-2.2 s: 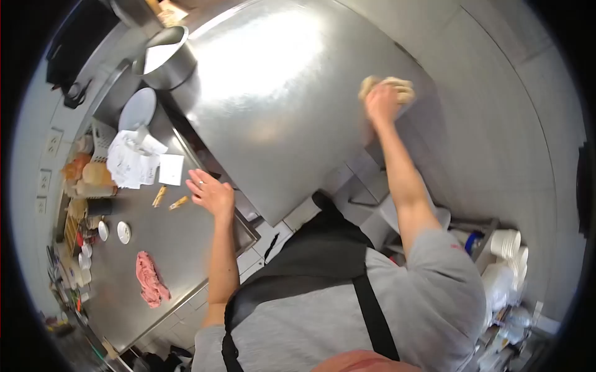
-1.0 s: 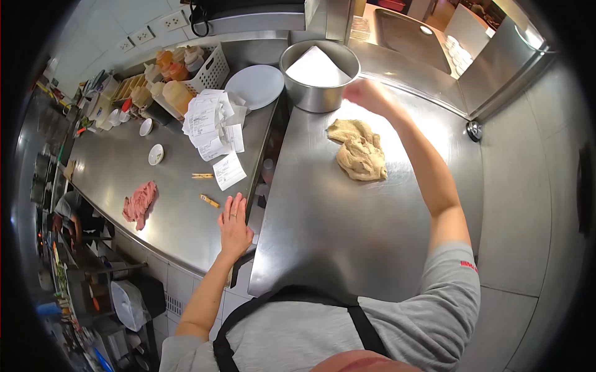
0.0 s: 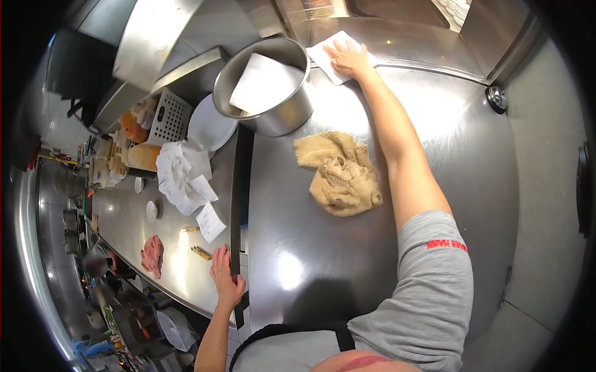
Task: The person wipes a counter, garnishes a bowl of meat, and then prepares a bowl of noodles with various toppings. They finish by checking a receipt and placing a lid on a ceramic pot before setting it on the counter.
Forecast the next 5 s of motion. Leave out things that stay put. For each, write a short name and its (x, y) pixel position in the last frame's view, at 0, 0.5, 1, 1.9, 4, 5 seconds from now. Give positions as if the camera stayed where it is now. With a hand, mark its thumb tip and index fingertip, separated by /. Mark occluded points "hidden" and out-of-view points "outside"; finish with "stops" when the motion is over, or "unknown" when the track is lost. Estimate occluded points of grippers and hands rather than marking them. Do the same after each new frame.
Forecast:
beige cloth: (339, 173) (339, 173) (252, 282) (311, 192) (202, 275) (203, 267)
white paper towel: (339, 56) (385, 95) (315, 193) (428, 279) (290, 212) (416, 326)
left hand: (236, 278)/(228, 251) (335, 210)/(332, 181) (257, 303)/(245, 294) (327, 223)/(316, 189) (214, 287)/(201, 277) (213, 288)/(201, 275)
right hand: (336, 55)/(334, 44) (374, 109)/(372, 97) (310, 213)/(304, 192) (416, 283)/(423, 262) (297, 221)/(298, 198) (400, 312)/(420, 308)

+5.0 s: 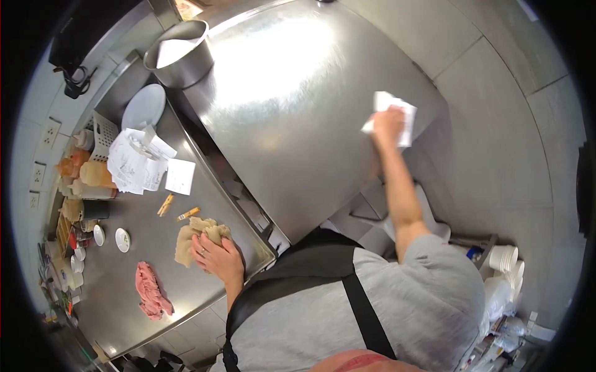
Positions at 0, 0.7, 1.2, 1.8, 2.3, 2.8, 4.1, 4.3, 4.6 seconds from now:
beige cloth: (200, 240) (200, 239) (201, 244) (179, 243) (198, 255) (184, 255) (179, 270) stops
white paper towel: (392, 119) (446, 152) (421, 121) (239, 165) (265, 219) (276, 244) (221, 255) stops
pink cloth: (151, 291) (151, 291) (151, 291) (151, 291) (151, 291) (151, 291) (128, 293) (149, 239) (188, 95)
wooden clothespin: (188, 214) (188, 214) (188, 214) (188, 214) (192, 224) (222, 198) stops
left hand: (222, 241)/(202, 234) (220, 240)/(201, 232) (227, 252)/(208, 240) (200, 259)/(183, 240) (217, 281)/(205, 256) (207, 278)/(192, 260) (89, 306)/(84, 289) (80, 240)/(80, 222) (132, 132)/(137, 117)
right hand: (371, 119)/(380, 108) (434, 135)/(438, 137) (406, 130)/(415, 120) (226, 183)/(216, 170) (246, 245)/(236, 230) (259, 275)/(251, 264) (127, 322)/(123, 312) (139, 239)/(143, 230) (231, 80)/(227, 70)

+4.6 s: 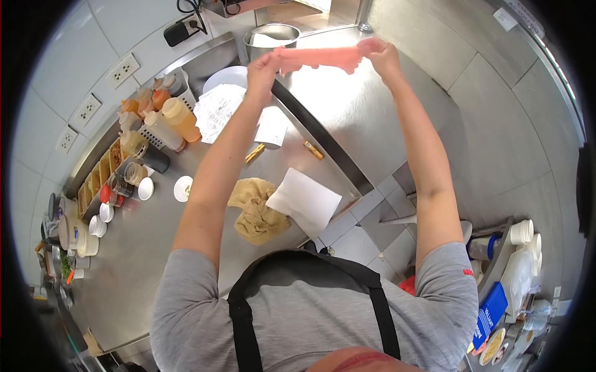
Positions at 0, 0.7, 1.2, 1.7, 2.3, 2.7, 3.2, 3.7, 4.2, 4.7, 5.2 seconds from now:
beige cloth: (257, 210) (257, 210) (254, 205) (210, 230) (198, 173) (219, 213) (232, 188) (223, 233) (223, 233) hidden hidden
white paper towel: (304, 200) (304, 200) (304, 200) (310, 188) (346, 196) (263, 253) (335, 363) outside hidden hidden hidden
pink cloth: (319, 59) (329, 93) (311, 91) stops
pink cloth: hidden hidden hidden hidden hidden hidden (481, 345) (481, 345) (481, 345) (481, 345) outside
left hand: (280, 62)/(283, 56) (232, 188)/(229, 174) (258, 219)/(251, 197) (230, 248)/(210, 222) (212, 177)/(193, 163) (228, 215)/(229, 201) (234, 187)/(219, 165) (331, 308)/(347, 291) (398, 353)/(416, 342) (470, 365)/(480, 358) outside
right hand: (361, 53)/(357, 48) (313, 92)/(315, 79) (287, 100)/(282, 92) (297, 210)/(288, 192) (332, 207)/(334, 203) (237, 278)/(248, 273) (328, 348)/(329, 351) outside outside outside outside

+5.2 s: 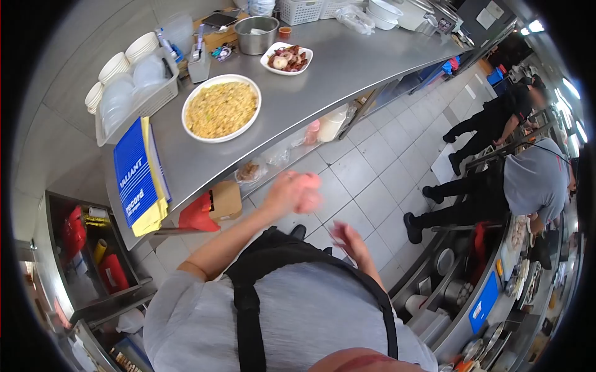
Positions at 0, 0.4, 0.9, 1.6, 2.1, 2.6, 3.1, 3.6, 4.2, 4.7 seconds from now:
pink cloth: (304, 192) (371, 97) (348, 57) (332, 28) (309, 42) (330, 43) (326, 100) (332, 117) (318, 70) hidden
white square bowl of meat: (287, 59) (287, 59) (289, 57) (290, 56) (296, 74) (301, 94) (300, 108) (316, 143) (277, 275) (213, 358)
boiled egg half: (279, 62) (279, 62) (281, 61) (283, 59) (286, 78) (295, 102) (296, 120) (322, 161) (287, 293) (224, 369)
left hand: (305, 195)/(305, 180) (325, 103)/(312, 82) (292, 72)/(278, 70) (295, 72)/(285, 70) (302, 95)/(283, 89) (320, 117)/(294, 120) (328, 136)/(303, 142) (345, 164)/(321, 174) (313, 277)/(291, 286) (246, 360)/(230, 361)
right hand: (347, 227)/(337, 226) (377, 82)/(368, 79) (341, 64)/(345, 55) (332, 18)/(325, 22) (305, 48)/(302, 37) (329, 42)/(323, 44) (328, 100)/(324, 102) (323, 112)/(316, 117) (255, 97)/(241, 98) (172, 267)/(159, 270)

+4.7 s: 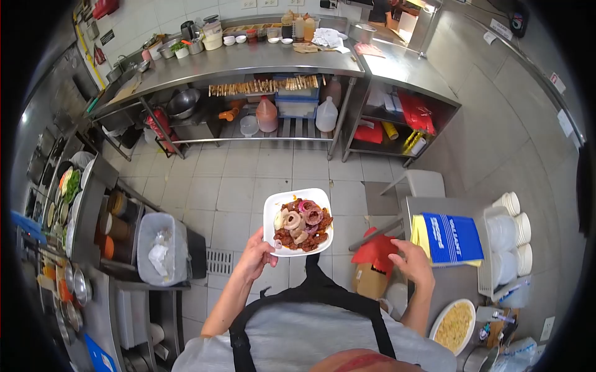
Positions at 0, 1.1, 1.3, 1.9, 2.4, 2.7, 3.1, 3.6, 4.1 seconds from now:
beige cloth: (305, 47) (305, 47) (303, 46) (269, 42) (254, 36) (254, 41) (265, 37) (270, 48) (255, 42)
white square bowl of meat: (298, 223) (211, 68) (223, 51) (232, 43) (226, 43) stops
boiled egg half: (279, 220) (201, 63) (213, 47) (223, 40) (219, 41) stops
left hand: (272, 248)/(277, 227) (204, 90)/(205, 88) (214, 71)/(215, 69) (228, 59)/(227, 59) stops
right hand: (392, 256)/(395, 241) (302, 54)/(306, 50) (305, 50)/(308, 50) (254, 48)/(254, 49) (245, 47)/(242, 47) (253, 40)/(252, 42) (274, 32)/(274, 32) (269, 44)/(272, 45) (246, 46)/(244, 47)

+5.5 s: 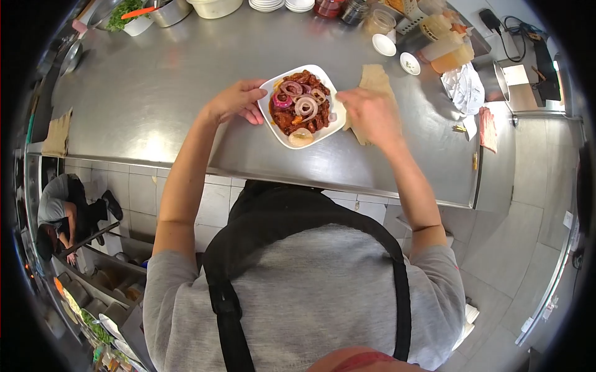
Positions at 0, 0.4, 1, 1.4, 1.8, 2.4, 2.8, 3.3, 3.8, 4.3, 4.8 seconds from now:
beige cloth: (372, 98) (367, 113) (362, 115) (347, 116) (355, 115) stops
white square bowl of meat: (302, 107) (297, 108) (295, 91) (292, 77) (293, 68) stops
metal tongs: hidden hidden hidden hidden hidden hidden outside (235, 8) (355, 66) (345, 43) (305, 35)
boiled egg half: (301, 138) (317, 134) (329, 100) (324, 80) (325, 69) (324, 73) (324, 73) (324, 73) (324, 73) (308, 54) (267, 67)
left hand: (266, 92)/(276, 87) (261, 124)/(268, 95) (284, 126)/(276, 98) (291, 109)/(268, 88) (293, 99)/(268, 82) (163, 142)/(150, 139) (164, 146)/(150, 140) (168, 140)/(159, 132) stops
right hand: (355, 105)/(344, 98) (342, 131)/(332, 124) (333, 123)/(323, 116) (341, 121)/(331, 119) (365, 119)/(362, 110) outside outside outside (383, 67)/(379, 57) (379, 43)/(378, 43) (338, 37)/(331, 25)

